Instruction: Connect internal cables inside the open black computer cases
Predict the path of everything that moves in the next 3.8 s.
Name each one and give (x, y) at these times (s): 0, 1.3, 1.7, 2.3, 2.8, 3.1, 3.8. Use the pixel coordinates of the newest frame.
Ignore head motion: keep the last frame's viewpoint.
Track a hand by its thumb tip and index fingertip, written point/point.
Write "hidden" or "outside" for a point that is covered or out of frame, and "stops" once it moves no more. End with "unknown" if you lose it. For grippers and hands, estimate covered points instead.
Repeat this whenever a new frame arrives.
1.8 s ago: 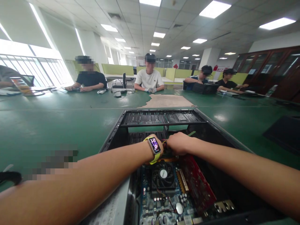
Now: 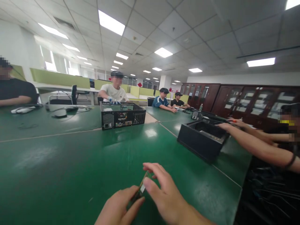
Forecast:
black computer case with dark blue fan: (202, 139) (120, 199) (121, 198) (122, 198) stops
green memory stick: (140, 189) hidden hidden hidden (105, 183) (118, 162) hidden
left hand: (141, 195)/(143, 197) (123, 147)/(119, 147) (123, 145)/(120, 146) (122, 144)/(119, 144) (117, 164)/(116, 161) (105, 196)/(102, 190) (110, 190)/(107, 182)
right hand: (148, 176)/(145, 164) (92, 192)/(103, 183) unknown

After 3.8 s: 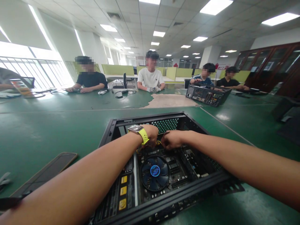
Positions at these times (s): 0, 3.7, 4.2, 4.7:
left hand: (156, 155)/(153, 149) (142, 148)/(144, 145) (150, 146)/(150, 142) (150, 152)/(152, 150)
right hand: (168, 149)/(166, 149) (159, 143)/(160, 144) (168, 138)/(164, 137) (172, 157)/(168, 151)

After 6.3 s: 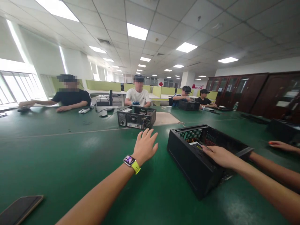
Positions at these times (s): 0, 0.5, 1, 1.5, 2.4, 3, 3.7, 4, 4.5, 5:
black computer case with drive cage: (239, 139) (239, 139) (239, 139) (239, 139) (239, 139) (239, 139) (239, 139) (239, 139) (239, 139) (218, 142)
black computer case with red card and mesh front: (206, 156) (200, 184) (168, 203) (168, 203) (168, 203) (168, 203) (166, 219) (157, 177) (139, 109) (139, 109)
green memory stick: (202, 146) (163, 188) hidden hidden hidden hidden hidden hidden hidden hidden
left hand: (156, 144)/(157, 134) (168, 145)/(168, 143) (160, 183)/(159, 178) unknown
right hand: (203, 148)/(200, 149) (170, 193)/(161, 175) (172, 188)/(167, 184) (165, 184)/(167, 185) (164, 187)/(161, 180) unknown

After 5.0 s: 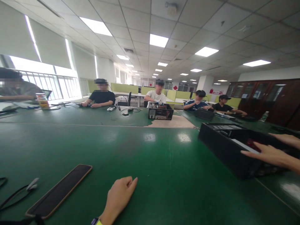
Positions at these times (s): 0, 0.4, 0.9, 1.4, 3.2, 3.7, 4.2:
black computer case with drive cage: (237, 148) (198, 147) (167, 105) stops
left hand: (136, 178)/(128, 191) (137, 158)/(127, 169) (170, 157)/(170, 156) (165, 167)/(166, 162) (154, 173)/(149, 159) (154, 185)/(148, 170) (154, 184)/(147, 170)
right hand: (242, 150)/(246, 144) (186, 150)/(190, 147) (175, 168)/(180, 174) (181, 169)/(177, 164) (169, 180)/(169, 168) (172, 208)/(176, 187) (178, 209)/(177, 186)

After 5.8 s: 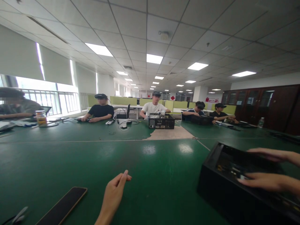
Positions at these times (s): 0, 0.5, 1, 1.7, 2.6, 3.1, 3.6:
black computer case with dark blue fan: hidden (169, 199) (180, 216) (180, 216) (180, 216) (175, 201) (172, 173)
green memory stick: hidden hidden (221, 168) (211, 168) hidden hidden hidden
left hand: (130, 172)/(131, 181) (173, 218)/(170, 190) unknown

